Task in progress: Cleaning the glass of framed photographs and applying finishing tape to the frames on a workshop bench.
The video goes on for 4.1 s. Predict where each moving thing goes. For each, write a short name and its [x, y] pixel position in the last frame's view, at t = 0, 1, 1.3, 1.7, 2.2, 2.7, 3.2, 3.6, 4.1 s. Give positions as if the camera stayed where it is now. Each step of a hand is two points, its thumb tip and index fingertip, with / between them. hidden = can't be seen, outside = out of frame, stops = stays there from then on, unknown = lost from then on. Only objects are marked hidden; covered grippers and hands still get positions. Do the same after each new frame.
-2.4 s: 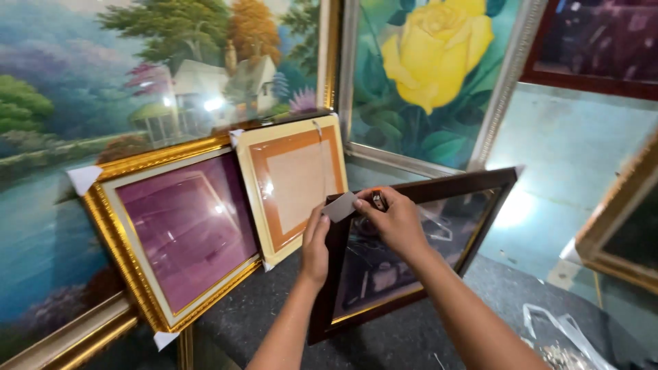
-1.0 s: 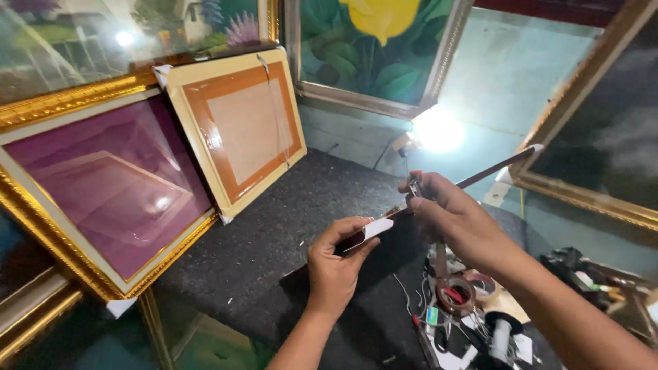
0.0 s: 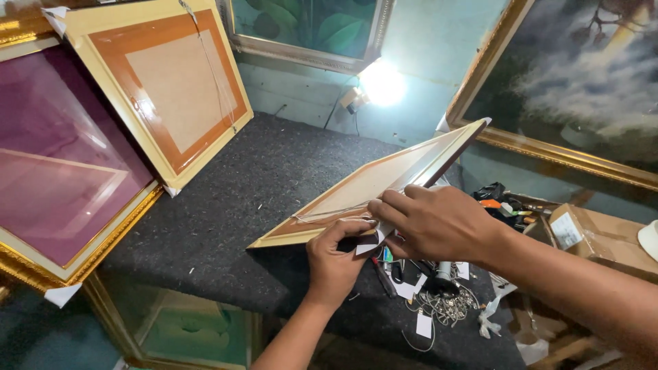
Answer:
dark wooden framed portrait: [375, 190] [345, 130] [338, 123] [346, 135] [365, 138] [369, 181] [385, 189] [392, 186] [397, 183]
metal stapler with orange tips: [389, 228] [294, 109] [279, 87] [285, 122] [310, 153] [335, 161] [333, 240] [331, 237] [335, 233]
white paper corner protector: [370, 243] [266, 124] [251, 114] [263, 138] [301, 166] [341, 217] [348, 247] [343, 246] [341, 246]
left hand: [382, 235]/[374, 227] [274, 130]/[254, 127] [248, 122]/[245, 130] [269, 140]/[258, 140] [296, 177]/[289, 170] [321, 232]/[318, 219] [331, 261]/[327, 247] [327, 260]/[323, 244] [326, 262]/[313, 260]
right hand: [387, 239]/[380, 209] [274, 138]/[273, 108] [260, 110]/[269, 98] [274, 131]/[255, 137] [308, 182]/[301, 165] [328, 168]/[336, 176] [348, 262]/[323, 239] [345, 260]/[320, 236] [340, 260]/[323, 241]

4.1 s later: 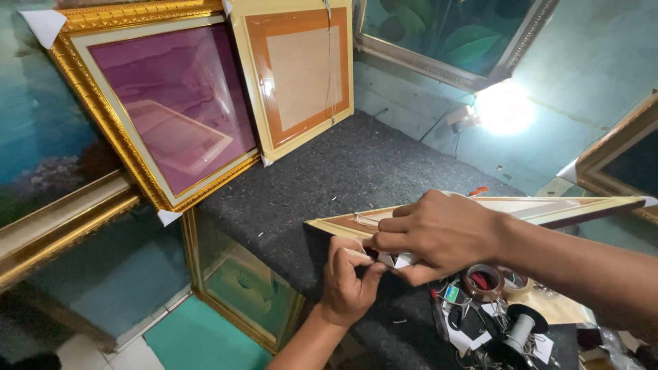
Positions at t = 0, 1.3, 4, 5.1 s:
dark wooden framed portrait: [483, 216] [427, 149] [319, 133] [353, 145]
metal stapler with orange tips: [396, 245] hidden [488, 283] [477, 135]
white paper corner protector: [398, 260] [319, 59] [401, 186] [463, 215]
white paper corner protector: hidden hidden [473, 293] [472, 91]
left hand: [378, 270]/[366, 263] [285, 187]/[264, 199] [375, 81]/[346, 71] [482, 97]/[454, 90]
right hand: [393, 274]/[381, 248] [437, 84]/[441, 81] [485, 299]/[480, 289] [479, 97]/[488, 99]

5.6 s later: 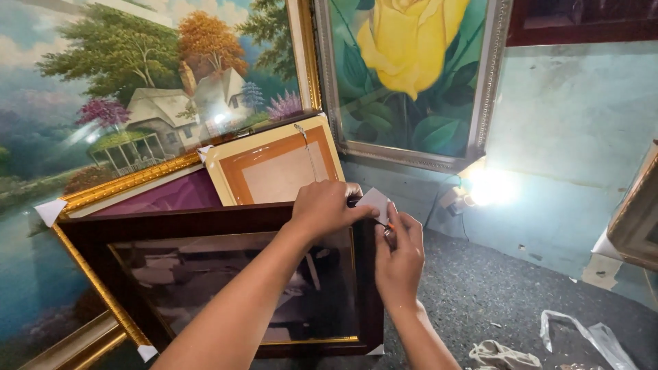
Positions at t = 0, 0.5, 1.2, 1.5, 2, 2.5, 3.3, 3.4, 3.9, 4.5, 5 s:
dark wooden framed portrait: [236, 288] [230, 286] outside outside outside outside [221, 317] [220, 315] [193, 363] outside outside
metal stapler with orange tips: [390, 234] [411, 271] outside outside outside outside [392, 267] [393, 259] [436, 305] outside outside
white paper corner protector: [376, 350] [375, 346] hidden hidden hidden hidden outside outside outside hidden hidden
white paper corner protector: [374, 203] [379, 219] outside outside outside outside [372, 255] [372, 250] [384, 304] outside outside
left hand: [378, 212]/[352, 211] [375, 224]/[376, 217] outside outside outside outside [372, 253]/[373, 239] [374, 254]/[372, 238] [373, 311]/[379, 290] outside outside
right hand: [381, 229]/[389, 206] [389, 229]/[387, 223] outside/[439, 353] outside outside outside [379, 260]/[369, 236] [374, 257]/[369, 236] [390, 307]/[391, 289] outside outside

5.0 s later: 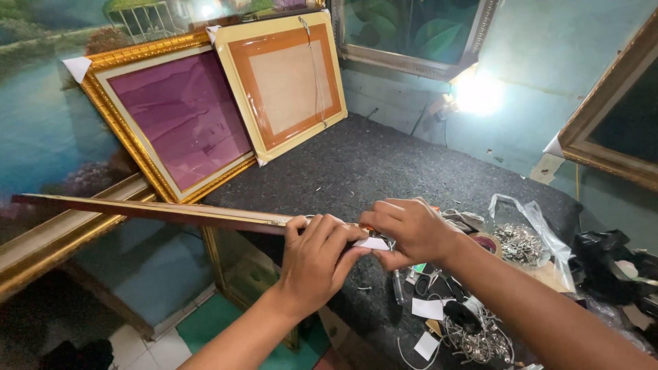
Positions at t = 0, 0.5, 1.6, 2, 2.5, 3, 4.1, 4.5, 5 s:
dark wooden framed portrait: [206, 216] [210, 185] [325, 128] [307, 126] [306, 128] [294, 123] [296, 121] [290, 113] [275, 156]
metal stapler with orange tips: [372, 231] [399, 187] [452, 158] [427, 266] [430, 293] [295, 111] [256, 98] [292, 107] [306, 150]
white paper corner protector: [372, 244] [373, 190] [441, 45] [423, 41] [396, 34] [365, 26] [368, 27] [357, 33] [343, 78]
white paper corner protector: [428, 308] [428, 308] [428, 308] [428, 308] [360, 225] [273, 118] [237, 106] [270, 125] [294, 192]
left hand: [367, 246]/[361, 238] [363, 196]/[351, 176] [241, 94]/[234, 101] [249, 84]/[229, 86] [226, 100]/[218, 101] [197, 96]/[213, 84] [237, 100]/[224, 92] [252, 125]/[249, 117] [270, 186]/[267, 174]
right hand: [372, 251]/[363, 225] [371, 197]/[372, 176] [436, 130]/[439, 139] [425, 274]/[430, 273] [430, 302]/[434, 304] [284, 121]/[279, 104] [250, 99]/[237, 87] [265, 91]/[265, 93] [294, 165]/[314, 166]

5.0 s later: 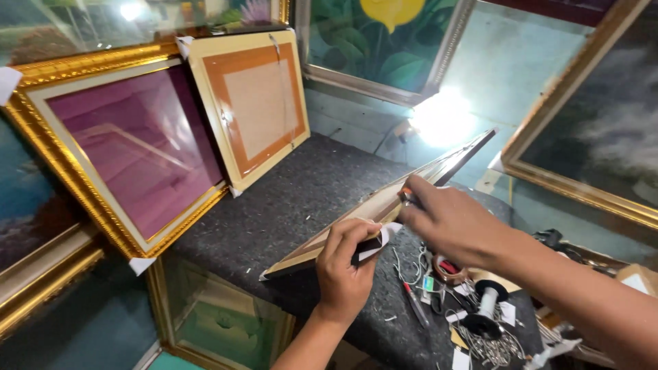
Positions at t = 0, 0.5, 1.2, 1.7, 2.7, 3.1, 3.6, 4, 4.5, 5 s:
dark wooden framed portrait: [386, 206] [375, 225] [380, 178] [371, 164] [401, 203] [408, 228] [411, 228] [413, 216] [349, 169] [333, 162]
metal stapler with orange tips: [409, 195] [402, 248] [358, 176] [328, 127] [360, 180] [375, 268] [380, 264] [412, 226] [432, 203] [430, 257]
white paper corner protector: [492, 132] [490, 151] [483, 108] [473, 80] [516, 133] [525, 171] [526, 168] [530, 154] [459, 87] [396, 86]
white paper corner protector: [382, 238] [382, 271] [353, 190] [304, 151] [364, 229] [388, 280] [388, 276] [382, 248] [270, 125] [236, 110]
left hand: [382, 239]/[378, 227] [387, 260]/[385, 249] [352, 200]/[338, 191] [298, 155]/[287, 168] [356, 238]/[349, 228] [374, 292]/[367, 273] [376, 289]/[361, 281] [368, 264]/[345, 255] [286, 145]/[267, 159] [268, 142]/[249, 139]
right hand: [401, 213]/[415, 211] [404, 263]/[396, 234] [379, 143]/[383, 162] [315, 150]/[317, 132] [361, 195]/[373, 197] [394, 297]/[371, 267] [394, 281]/[369, 272] [386, 257]/[355, 209] [422, 197]/[423, 206] [419, 264]/[426, 261]

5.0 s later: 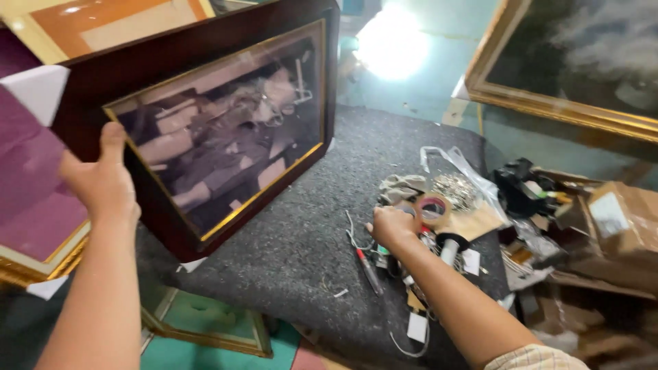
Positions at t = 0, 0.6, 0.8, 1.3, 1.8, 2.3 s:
dark wooden framed portrait: [226, 134] [218, 163] [246, 174] [255, 182] [250, 168] [261, 175]
white paper corner protector: [331, 145] [320, 139] [336, 131] [325, 118] [303, 106] [319, 110]
white paper corner protector: [278, 14] [224, 23] [220, 50] [220, 101] [207, 90] [221, 94]
white paper corner protector: [39, 90] [27, 143] [76, 184] [146, 223] [144, 216] [153, 224]
left hand: [116, 126]/[86, 126] [92, 155]/[94, 167] [127, 185]/[134, 197] [177, 216]/[188, 232] [160, 179]/[159, 171] [163, 185]/[173, 179]
right hand: [365, 227]/[375, 222] [296, 196]/[298, 210] [327, 198]/[328, 209] [338, 190]/[338, 200] [316, 208]/[329, 201] [315, 213]/[327, 203]

